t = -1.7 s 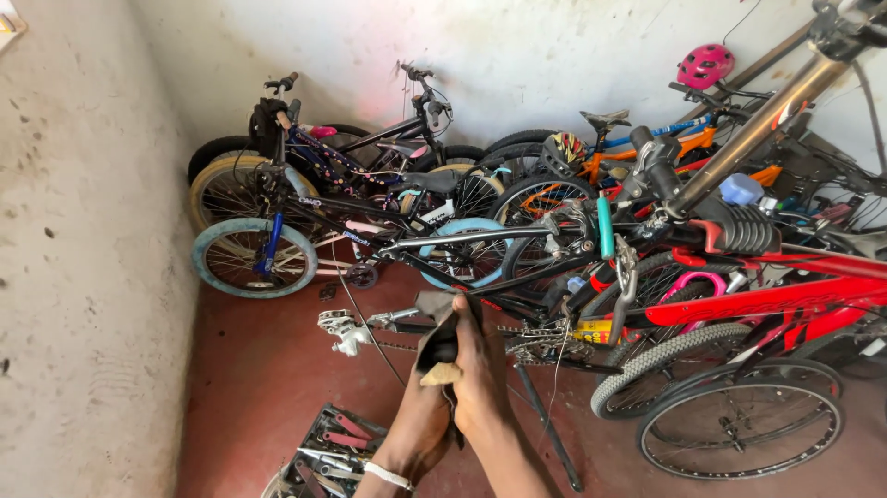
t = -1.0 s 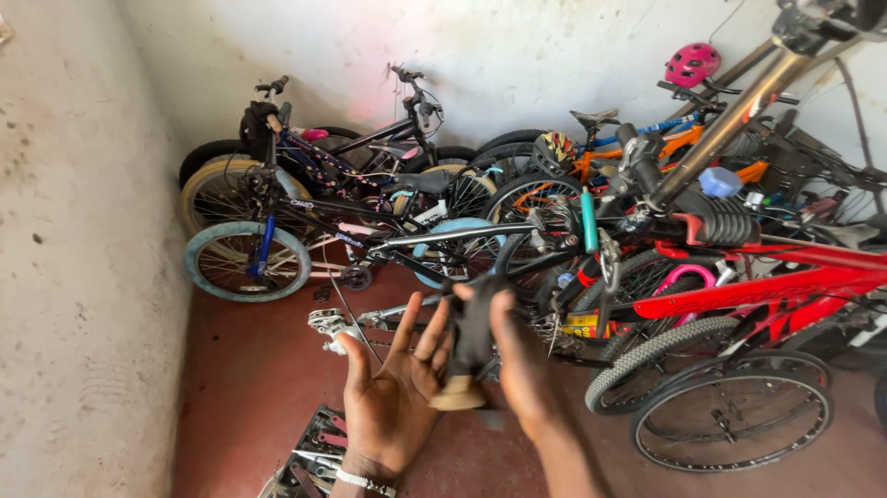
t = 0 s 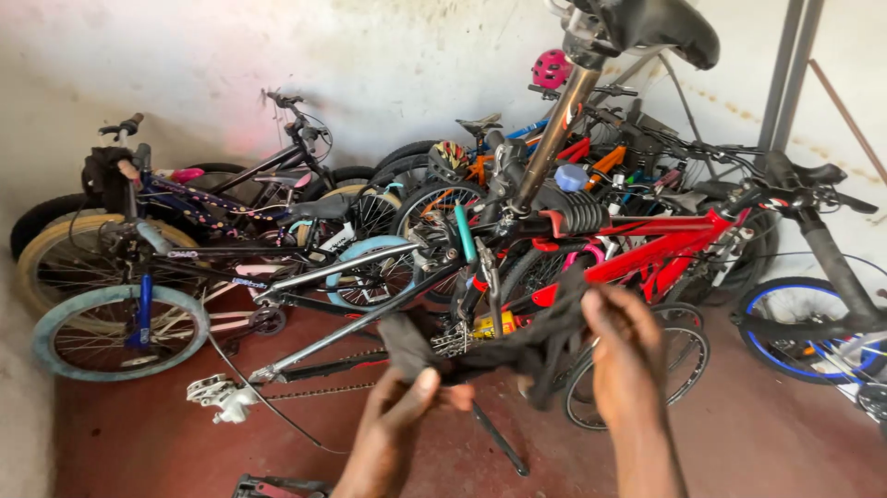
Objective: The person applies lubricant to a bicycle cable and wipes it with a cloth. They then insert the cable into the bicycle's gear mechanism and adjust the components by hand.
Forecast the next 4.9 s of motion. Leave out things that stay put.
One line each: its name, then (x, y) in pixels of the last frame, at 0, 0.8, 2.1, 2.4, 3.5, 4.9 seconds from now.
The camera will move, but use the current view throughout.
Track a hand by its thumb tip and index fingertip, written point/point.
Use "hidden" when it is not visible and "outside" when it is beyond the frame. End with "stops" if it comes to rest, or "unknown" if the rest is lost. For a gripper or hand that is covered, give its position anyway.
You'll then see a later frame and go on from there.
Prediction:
dark cloth rag: (516, 347) (547, 233) stops
steel gear cable with black housing: (263, 400) (267, 422) outside outside (259, 415) outside
left hand: (435, 375)/(457, 386) (277, 410)/(267, 426) outside outside (247, 441)/(250, 431) outside
right hand: (589, 301)/(594, 285) (557, 241)/(561, 232) outside (240, 472)/(229, 480) (319, 400)/(308, 392) (267, 456)/(254, 445)

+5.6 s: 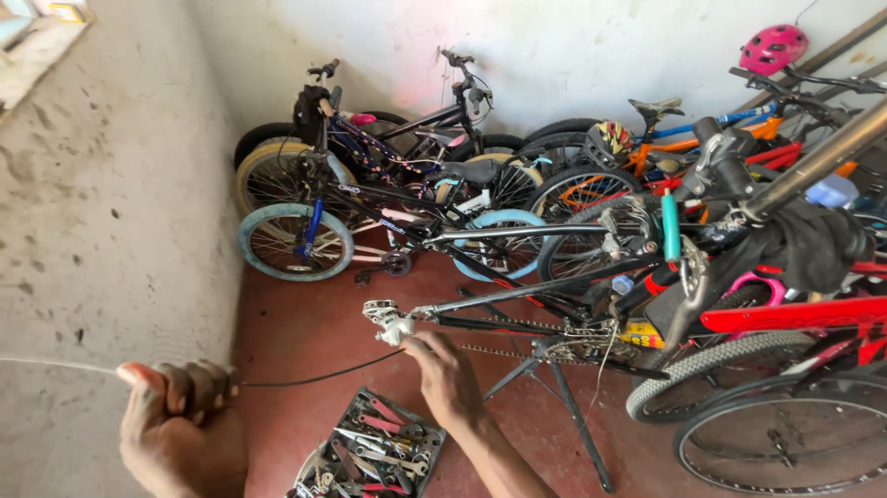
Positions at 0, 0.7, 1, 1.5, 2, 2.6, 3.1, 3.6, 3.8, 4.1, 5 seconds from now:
steel gear cable with black housing: (277, 385) (303, 375) (306, 380) (308, 393) (306, 389) (304, 389) (312, 383) (314, 386) (314, 389) (319, 390) (382, 384)
left hand: (127, 363)/(176, 412) (106, 371)/(164, 417) (111, 396)/(167, 433) (123, 403)/(180, 435) (119, 410)/(176, 443) (116, 409)/(175, 443) (118, 403)/(163, 442) (123, 400)/(175, 433) (129, 406)/(180, 438) (143, 399)/(182, 440) (340, 378)/(365, 385)
right hand: (426, 354)/(405, 339) (443, 352)/(439, 346) (443, 334)/(436, 330) (443, 333)/(435, 327) (441, 334)/(437, 328) (442, 332)/(438, 326) (448, 335)/(449, 331) (418, 333)/(413, 335) (417, 331)/(412, 333) (422, 330)/(419, 325) (395, 354)/(395, 345)

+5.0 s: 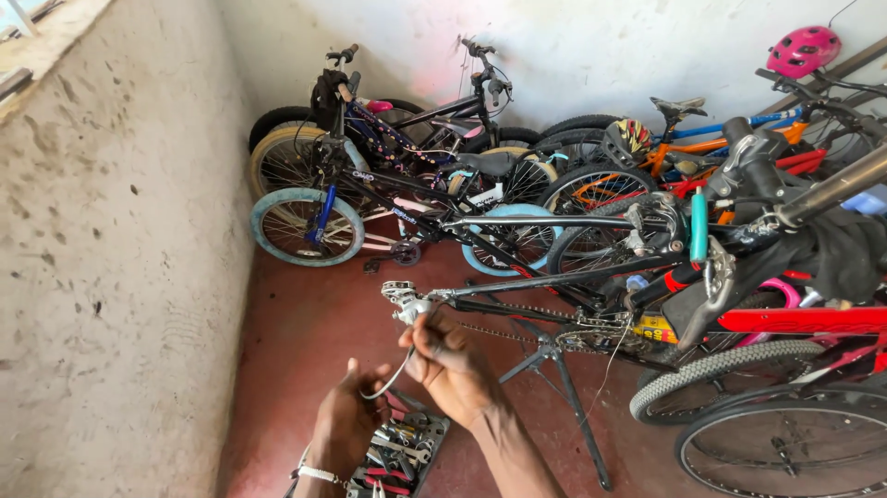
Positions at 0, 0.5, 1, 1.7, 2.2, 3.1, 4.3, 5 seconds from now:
steel gear cable with black housing: (399, 371) (379, 320) (397, 308) (420, 280) (420, 286) (416, 293) (382, 312) (386, 338)
left hand: (355, 362)/(380, 371) (338, 346)/(329, 373) (352, 346)/(350, 331) (353, 279)/(359, 275) (355, 282)/(365, 273) (393, 310)/(381, 296) (340, 331)/(339, 323) (330, 367)/(331, 357)
right hand: (416, 341)/(416, 332) (434, 288)/(435, 286) (446, 276)/(447, 275) (466, 261)/(465, 260) (466, 264)/(464, 261) (449, 275)/(450, 273) (412, 294)/(415, 286) (415, 348)/(409, 348)

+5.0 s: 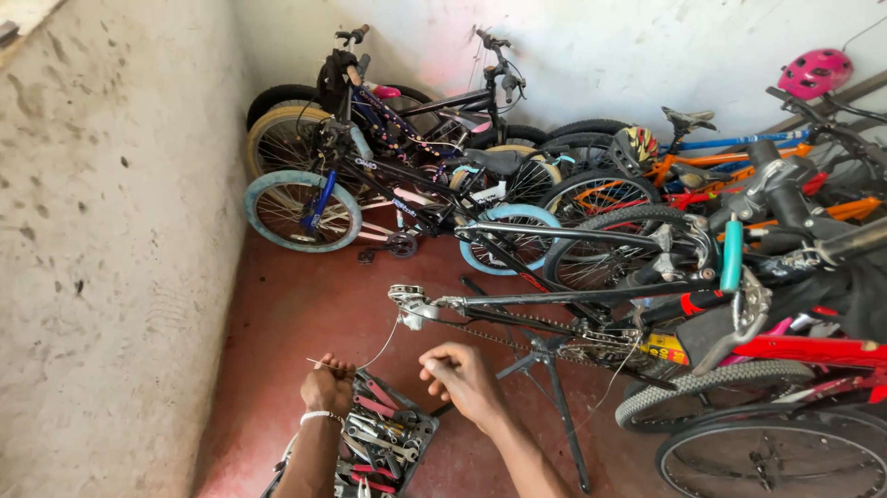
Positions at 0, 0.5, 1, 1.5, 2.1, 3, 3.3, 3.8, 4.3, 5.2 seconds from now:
steel gear cable with black housing: (388, 339) (395, 317) (402, 311) (456, 318) (427, 341) (410, 357) (396, 365) (408, 357) (403, 358) (410, 350)
left hand: (329, 365)/(331, 356) (379, 307)/(387, 324) (400, 300)/(407, 305) (396, 319)/(403, 318) (400, 314)/(402, 314) (404, 315)/(404, 311) (404, 312)/(400, 308) (400, 331)/(410, 326) (403, 339)/(408, 330) (383, 356)/(389, 350)
right hand: (428, 360)/(421, 359) (401, 316)/(411, 306) (412, 305)/(416, 312) (494, 322)/(488, 322) (452, 382)/(443, 395) (418, 405)/(415, 417) (411, 429)/(409, 439) (386, 419)/(406, 383) (418, 372)/(406, 359) (468, 345)/(468, 339)

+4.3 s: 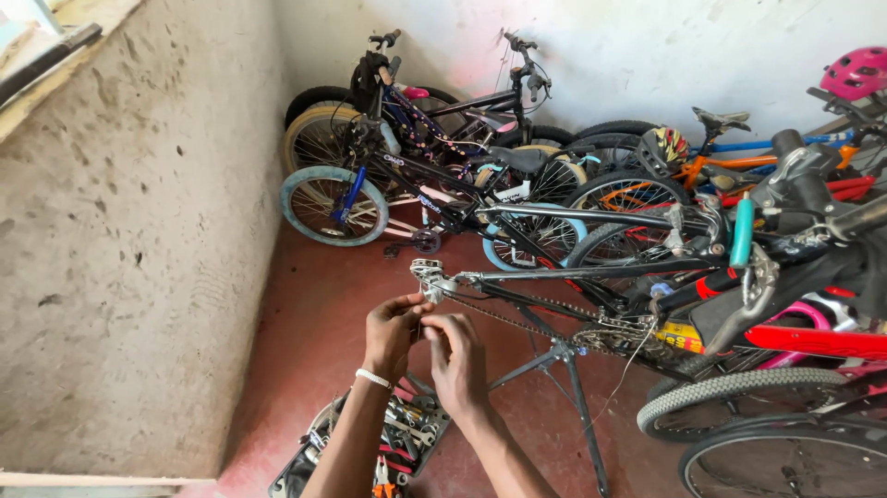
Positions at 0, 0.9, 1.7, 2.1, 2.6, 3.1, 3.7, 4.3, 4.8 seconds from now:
steel gear cable with black housing: (420, 324) (426, 312) (409, 292) (403, 294) (403, 285) (437, 321) (433, 326) (446, 338) (434, 343)
left hand: (421, 309)/(426, 301) (401, 316)/(407, 312) (398, 299)/(399, 301) (388, 309)/(389, 313) (396, 305)/(398, 302) (405, 282)/(413, 291) (427, 294)/(428, 293) (422, 309)/(431, 309) (422, 305)/(422, 296)
right hand: (432, 333)/(422, 321) (479, 309)/(480, 305) (421, 315)/(420, 313) (417, 311)/(416, 311) (417, 310)/(422, 309) (439, 341)/(432, 342) (439, 352)/(432, 359) (451, 358)/(443, 363) (444, 375)/(436, 382)

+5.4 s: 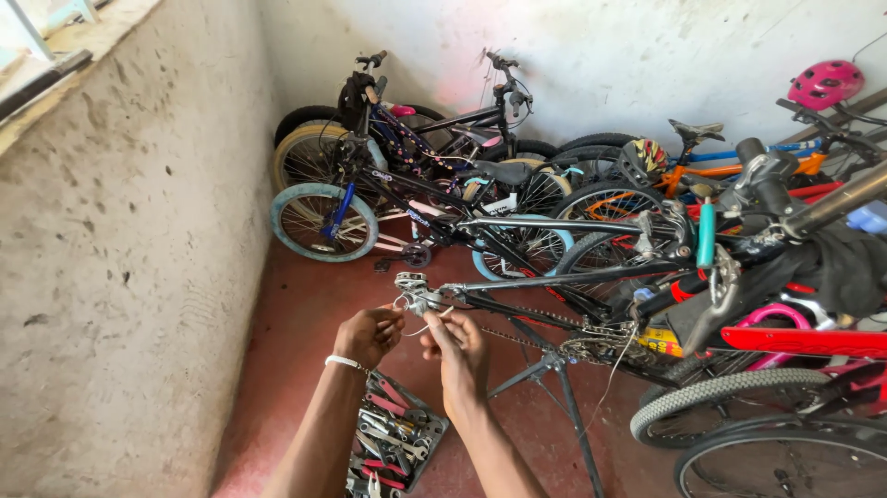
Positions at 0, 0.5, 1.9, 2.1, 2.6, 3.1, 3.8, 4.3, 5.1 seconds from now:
steel gear cable with black housing: (417, 331) (394, 302) (396, 301) (397, 299) (419, 315) (396, 299) (399, 299) (404, 296) (396, 291)
left hand: (395, 314)/(397, 308) (388, 314)/(389, 306) (386, 310)/(393, 305) (389, 312)/(394, 307) (392, 303)/(397, 299) (400, 305)/(398, 301) (395, 292)/(396, 304) (392, 298)/(381, 294) (397, 306)/(389, 280)
right hand: (432, 320)/(433, 320) (399, 311)/(400, 318) (405, 307)/(397, 310) (407, 304)/(405, 305) (459, 317)/(447, 312) (403, 297)/(405, 302) (406, 307)/(410, 292) (406, 299)/(401, 304) (394, 303)/(401, 330)

